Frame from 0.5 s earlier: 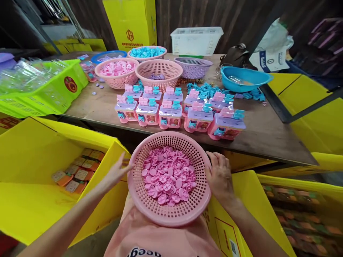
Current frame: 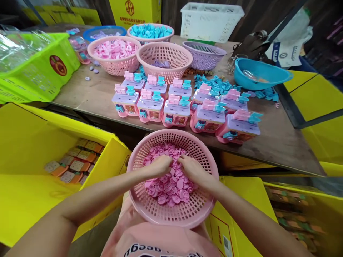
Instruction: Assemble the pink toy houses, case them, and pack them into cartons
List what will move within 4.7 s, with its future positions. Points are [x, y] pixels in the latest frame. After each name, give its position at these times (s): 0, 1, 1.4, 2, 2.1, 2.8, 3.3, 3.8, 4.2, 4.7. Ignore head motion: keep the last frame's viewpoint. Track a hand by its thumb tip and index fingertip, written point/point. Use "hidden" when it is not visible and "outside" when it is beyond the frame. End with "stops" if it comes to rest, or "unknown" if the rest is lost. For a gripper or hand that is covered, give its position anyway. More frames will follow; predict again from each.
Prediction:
round pink plastic knob: hidden [199, 159] [193, 153] [189, 151] [189, 151] [260, 131] [253, 128] [255, 126] stops
left hand: [167, 168]/[171, 168] [179, 168]/[184, 170] [188, 153]/[185, 152] [193, 155]/[184, 153] [193, 156]/[185, 153] [190, 156]/[196, 145] [180, 158]/[187, 150] [173, 161]/[177, 163] [172, 160]/[178, 160] [174, 165]/[176, 169]
right hand: [182, 164]/[178, 166] [194, 161]/[193, 157] [193, 152]/[190, 154] [190, 153]/[187, 149] [189, 154]/[187, 149] [258, 132]/[253, 130] [254, 130]/[250, 124] [192, 162]/[185, 162] [194, 166]/[188, 166] [187, 163]/[182, 157]

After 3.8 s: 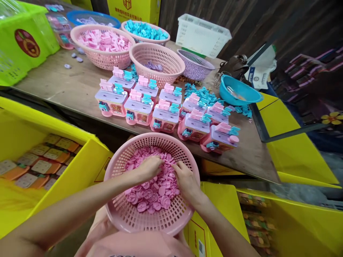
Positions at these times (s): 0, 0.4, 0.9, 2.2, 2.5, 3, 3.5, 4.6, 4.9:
round pink plastic knob: hidden hidden [172, 168] [171, 159] [167, 157] [167, 156] [208, 127] [206, 125] [206, 125]
left hand: [158, 167]/[161, 169] [156, 165]/[162, 166] [158, 171]/[160, 174] [166, 163]/[168, 161] [168, 160]/[169, 156] [168, 160]/[171, 153] [173, 158]/[175, 140] [150, 165]/[157, 161] [157, 170]/[160, 170]
right hand: [176, 169]/[169, 168] [178, 172]/[171, 172] [172, 170]/[167, 164] [170, 161]/[166, 155] [168, 160]/[167, 154] [167, 158]/[166, 153] [209, 128]/[205, 124] [180, 150]/[177, 148] [170, 167]/[167, 169]

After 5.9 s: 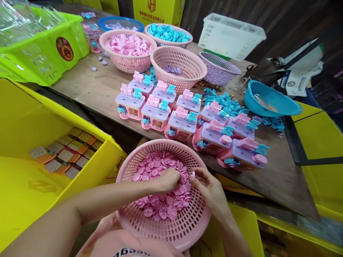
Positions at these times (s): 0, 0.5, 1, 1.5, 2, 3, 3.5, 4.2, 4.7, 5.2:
round pink plastic knob: [192, 174] [185, 167] [183, 164] [181, 165] [188, 146] [190, 125] stops
round pink plastic knob: hidden hidden hidden hidden hidden hidden hidden [187, 172] [184, 170] [171, 164]
left hand: [174, 183]/[177, 187] [186, 169]/[179, 167] [182, 166]/[179, 164] [179, 167]/[178, 165] [179, 159]/[183, 148] [157, 164]/[161, 153] [157, 168]/[161, 170] [171, 178]/[172, 185] [171, 171]/[171, 173] [166, 164]/[164, 165]
right hand: [189, 177]/[190, 171] [184, 170]/[185, 165] [183, 167]/[184, 163] [180, 167]/[182, 163] [188, 147]/[185, 143] [190, 137]/[187, 131] [172, 176]/[170, 175] [181, 172]/[181, 166] [181, 173]/[182, 167] [168, 167]/[169, 163]

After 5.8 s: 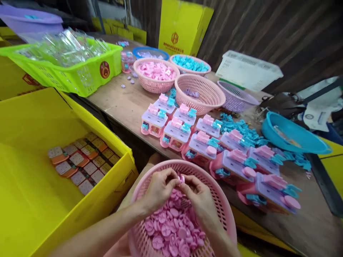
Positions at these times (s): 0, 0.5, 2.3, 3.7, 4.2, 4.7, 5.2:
round pink plastic knob: [181, 178] [182, 133] stops
round pink plastic knob: hidden hidden hidden [171, 180] [158, 158] [158, 118] [159, 119]
left hand: [180, 179]/[180, 183] [164, 165]/[167, 161] unknown
right hand: [180, 181]/[178, 177] [182, 134]/[180, 133] [188, 191]/[181, 186] [173, 182]/[172, 172] [159, 158]/[159, 151] [159, 118]/[156, 121] [159, 123]/[156, 122]

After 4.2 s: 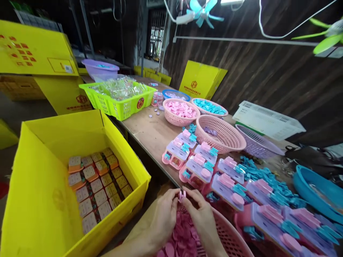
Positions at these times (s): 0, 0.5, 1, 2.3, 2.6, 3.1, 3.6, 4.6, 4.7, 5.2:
round pink plastic knob: [182, 194] [182, 151] stops
round pink plastic knob: hidden hidden hidden outside [227, 255] [240, 254] [240, 252] outside outside outside
left hand: [179, 199]/[185, 192] [170, 199]/[175, 184] [174, 200]/[178, 188] outside outside [238, 252]/[228, 245] [239, 251]/[231, 245] [242, 256]/[250, 255] outside unknown
right hand: [182, 194]/[181, 186] [182, 151]/[178, 152] [182, 156]/[178, 154] outside outside/[217, 238] outside/[230, 240] outside/[235, 248] outside outside [337, 250]/[329, 246]

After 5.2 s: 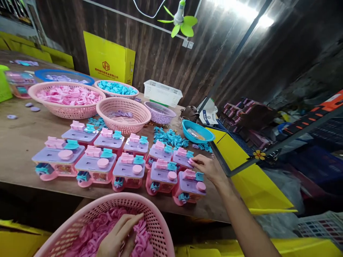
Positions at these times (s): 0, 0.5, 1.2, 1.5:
right hand: [191, 161]/[190, 161] [191, 163]/[187, 161] [140, 254]/outside [143, 252]/[137, 256]

